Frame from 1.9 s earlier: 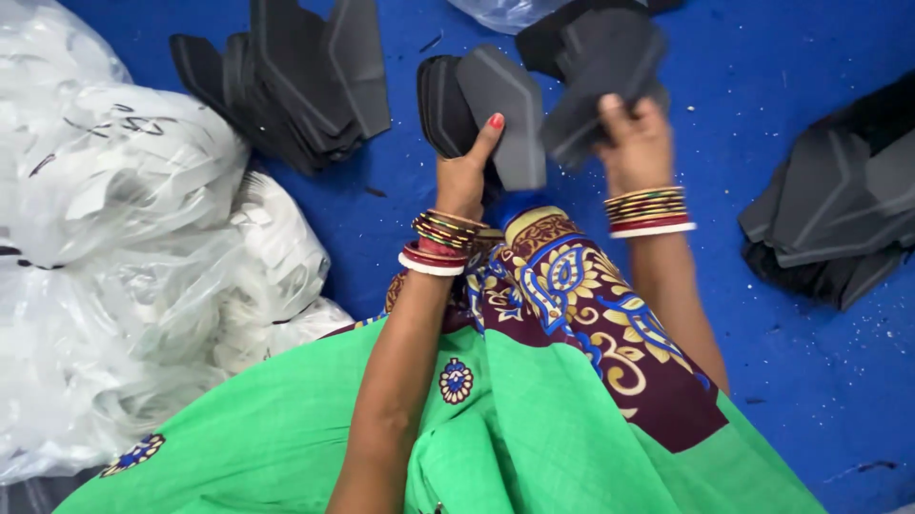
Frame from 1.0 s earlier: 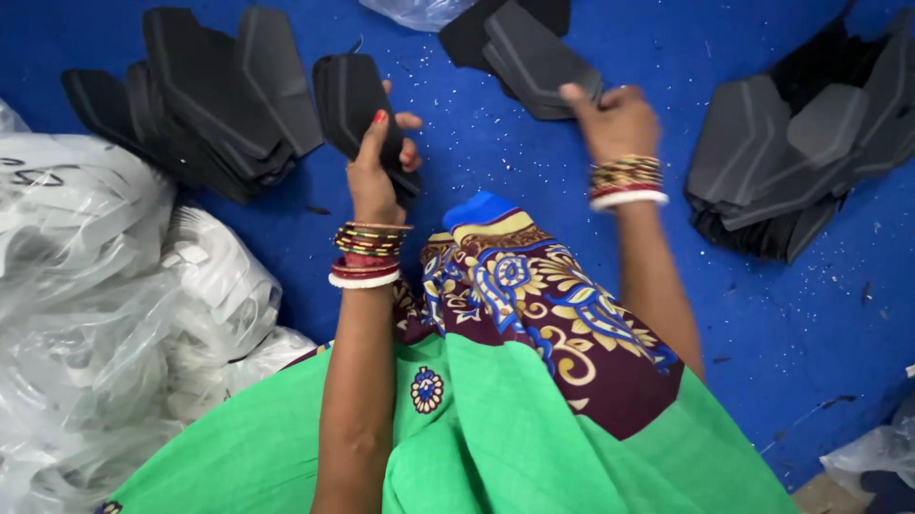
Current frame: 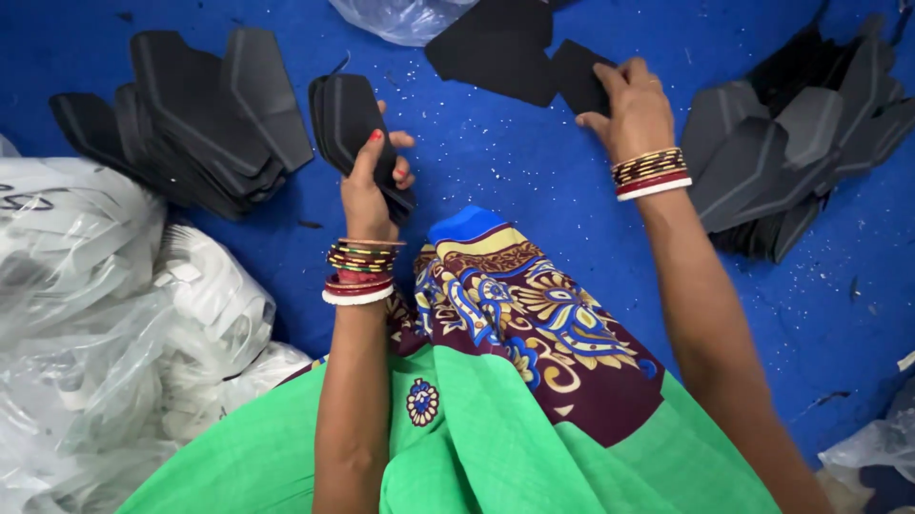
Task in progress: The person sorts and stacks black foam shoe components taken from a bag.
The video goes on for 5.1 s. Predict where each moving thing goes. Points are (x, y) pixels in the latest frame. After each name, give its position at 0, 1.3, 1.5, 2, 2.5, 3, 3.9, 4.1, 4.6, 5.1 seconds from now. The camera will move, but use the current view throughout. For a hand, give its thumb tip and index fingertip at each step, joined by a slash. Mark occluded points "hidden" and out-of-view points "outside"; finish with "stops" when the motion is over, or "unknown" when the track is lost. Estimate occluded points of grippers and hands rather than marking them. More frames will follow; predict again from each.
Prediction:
stack of black foam pieces: (352, 134) (343, 130) (340, 130) (336, 125) (295, 128) (311, 104) (331, 104) (328, 105) (337, 98) (336, 113)
few black foam pieces: (495, 51) (473, 36) (556, 7) hidden hidden hidden hidden hidden hidden hidden
grey foam piece: hidden hidden hidden hidden hidden (555, 24) (732, 108) (732, 108) hidden hidden
black and grey foam piece: hidden hidden hidden hidden hidden hidden (550, 17) (551, 24) (773, 98) (749, 98)
grey foam piece: hidden hidden hidden hidden outside (479, 96) stops
left hand: (375, 131)/(377, 101) (365, 131)/(368, 103) (362, 127)/(364, 97) (355, 120)/(355, 91) (312, 122)/(312, 93) (326, 103)/(336, 75) (343, 99)/(356, 73) (342, 100)/(356, 75) (348, 94)/(362, 69) (348, 109)/(359, 84)
right hand: (580, 122)/(597, 65) (484, 13)/(468, 4) (565, 39)/(562, 34) outside (481, 2)/outside (559, 57)/(580, 41) (574, 25)/(614, 5) (541, 11)/outside (761, 135)/(757, 112) outside

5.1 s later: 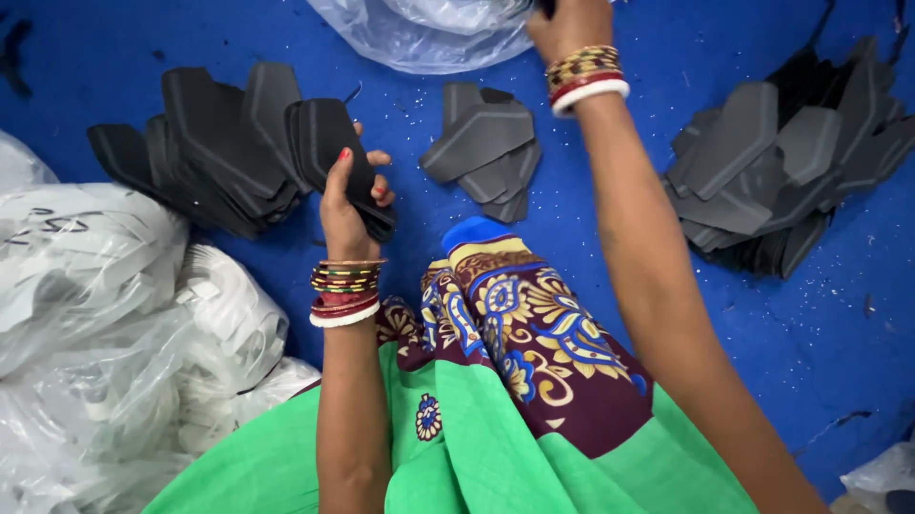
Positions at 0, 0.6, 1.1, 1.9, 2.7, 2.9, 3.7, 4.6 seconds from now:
stack of black foam pieces: (330, 156) (341, 151) (326, 151) (328, 150) (344, 148) (345, 148) (347, 137) (351, 152)
grey foam piece: (478, 140) (464, 140) (631, 124) (672, 116) (672, 116) (672, 116) hidden hidden
grey foam piece: (462, 101) (462, 101) (462, 101) (470, 142) (618, 184) stops
grey foam piece: hidden hidden (479, 124) (479, 124) (500, 141) (683, 143) hidden hidden
grey foam piece: hidden hidden (479, 200) (479, 200) (479, 200) (479, 200) (710, 127) (733, 149)
black foam piece: hidden hidden hidden hidden (465, 119) (465, 119) (465, 119) (390, 171)
left hand: (341, 152)/(353, 127) (352, 146)/(364, 122) (340, 149)/(353, 125) (335, 149)/(363, 168) (372, 157)/(386, 160) (374, 157)/(387, 161) (370, 145)/(388, 154) (345, 150)/(399, 152)
right hand: (552, 9)/(560, 1) (511, 126)/(540, 99) (689, 86)/(699, 67) (517, 155)/(533, 132) (552, 136)/(576, 127) (702, 148)/(736, 127) (705, 147)/(742, 126) (434, 216)/(396, 209)

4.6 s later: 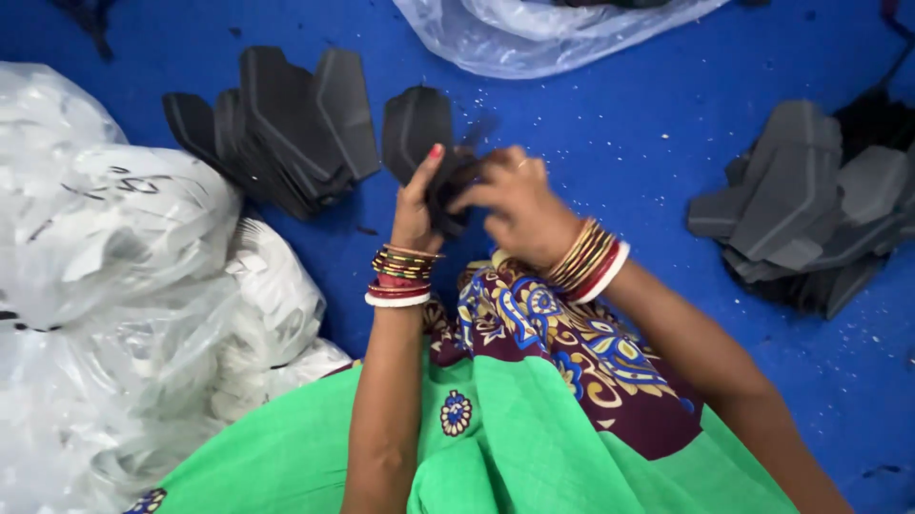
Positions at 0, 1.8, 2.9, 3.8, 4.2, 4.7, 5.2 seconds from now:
stack of black foam pieces: (422, 146) (390, 152) (377, 201) (354, 171) (352, 175) (368, 172) (388, 168)
black and grey foam piece: hidden hidden hidden hidden (513, 186) (600, 217) (788, 261)
left hand: (418, 143)/(467, 151) (391, 174)/(423, 171) (366, 201)/(397, 194) (353, 176)/(393, 180) (350, 177)/(390, 183) (360, 175)/(396, 179) (375, 170)/(419, 172)

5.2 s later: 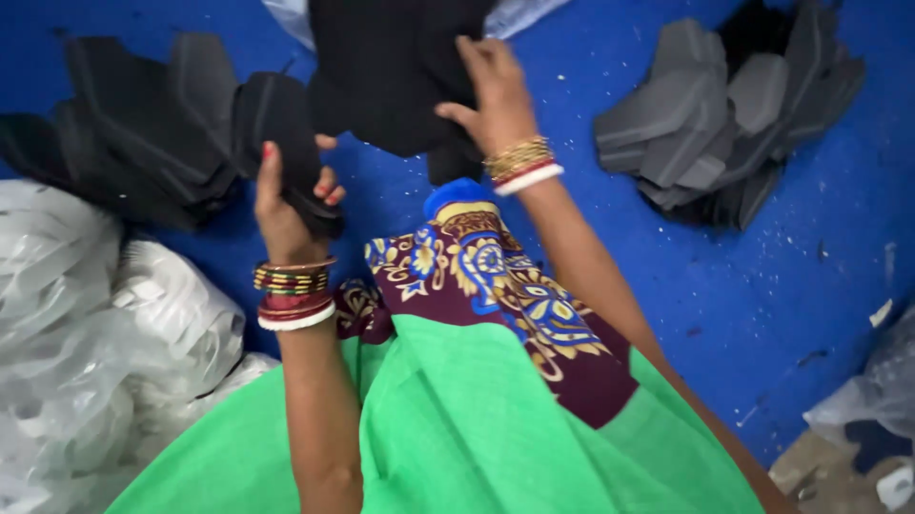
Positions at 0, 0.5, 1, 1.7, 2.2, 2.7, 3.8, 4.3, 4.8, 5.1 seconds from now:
stack of black foam pieces: (282, 143) (282, 143) (263, 153) (241, 159) (240, 154) (252, 149) (240, 170) (246, 163) stops
black and grey foam piece: (450, 57) (662, 90) (662, 126) (662, 126) hidden hidden hidden hidden hidden hidden
black and grey foam piece: hidden hidden (423, 111) (410, 106) (483, 66) (684, 102) (680, 114) stops
few black foam pieces: hidden hidden hidden hidden hidden hidden (386, 34) (444, 16) (565, 47) hidden
left hand: (268, 146)/(317, 143) (262, 147)/(313, 142) (247, 156)/(295, 150) (228, 160)/(285, 153) (235, 161)/(284, 156) (243, 153)/(290, 149) (236, 169)/(284, 161) (244, 165)/(291, 160) (239, 162)/(286, 155) (238, 162)/(285, 155)
right hand: (448, 111)/(469, 40) (657, 118)/(683, 98) (458, 125)/(457, 76) (424, 153)/(398, 117) (516, 73)/(514, 42) (683, 131)/(713, 97) (361, 91)/(388, 34) (404, 34)/(475, 8) (558, 42)/(564, 10) (476, 111)/(515, 67)

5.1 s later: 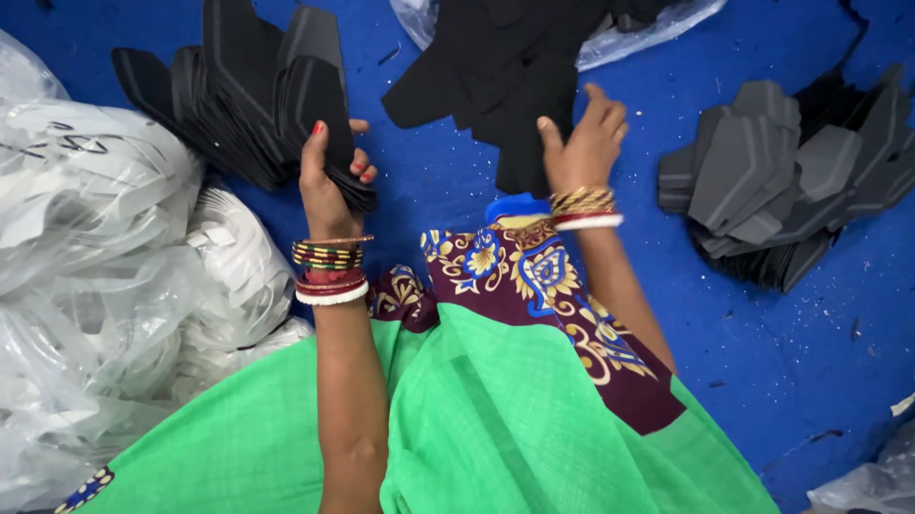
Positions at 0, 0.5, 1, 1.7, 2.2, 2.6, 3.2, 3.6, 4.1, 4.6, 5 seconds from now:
stack of black foam pieces: (317, 121) (316, 122) (329, 121) (309, 138) (319, 136) (314, 134) (309, 134) (319, 140) (305, 131) (316, 133) (321, 134)
black and grey foam piece: (543, 111) (546, 111) (700, 144) (750, 192) stops
bunch of black foam pieces: hidden hidden hidden outside outside (531, 26) (472, 21) (497, 36) (523, 12) (548, 64) (488, 93)
left hand: (314, 125)/(356, 127) (313, 126)/(355, 128) (325, 119)/(367, 123) (311, 141)/(351, 145) (317, 135)/(357, 138) (315, 134)/(356, 139) (312, 138)/(352, 142) (319, 133)/(361, 138) (309, 134)/(352, 138) (317, 133)/(358, 137) (323, 135)/(363, 139)
right hand: (540, 121)/(586, 87) (546, 149)/(578, 103) (694, 159)/(704, 123) outside unknown

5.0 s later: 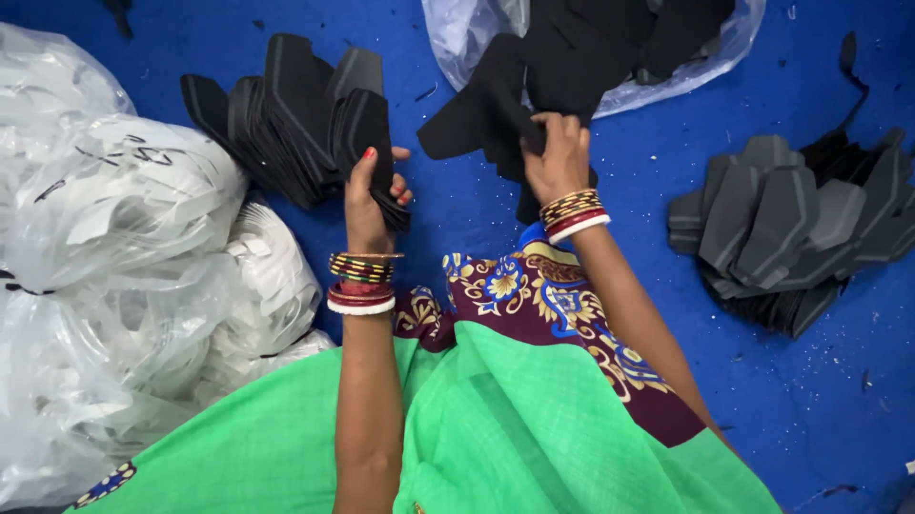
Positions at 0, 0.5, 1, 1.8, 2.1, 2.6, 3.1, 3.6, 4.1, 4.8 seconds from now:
stack of black foam pieces: (365, 150) (376, 151) (359, 146) (369, 146) (363, 143) (347, 140) (340, 148) (347, 146) (474, 165) (466, 153)
bunch of black foam pieces: (522, 121) (442, 176) (676, 137) (751, 166) stops
small bunch of black foam pieces: (544, 174) (544, 174) (544, 174) (556, 168) (544, 157) (548, 181) (544, 165) (571, 168) (549, 183) (542, 193)
left hand: (367, 151)/(401, 157) (384, 162)/(408, 141) (366, 152)/(394, 141) (380, 150)/(403, 141) (380, 149)/(400, 142) (357, 147)/(378, 135) (353, 150)/(372, 140) (362, 150)/(382, 140) (491, 183)/(477, 158) (490, 176)/(483, 140)
right hand: (527, 136)/(537, 115) (451, 190)/(451, 166) (644, 185)/(668, 167) (587, 176)/(596, 174) (526, 183)/(565, 155) (530, 206)/(544, 188) (533, 172)/(573, 144) (565, 181)/(581, 160) (584, 196)/(579, 156) (551, 195)/(570, 155)

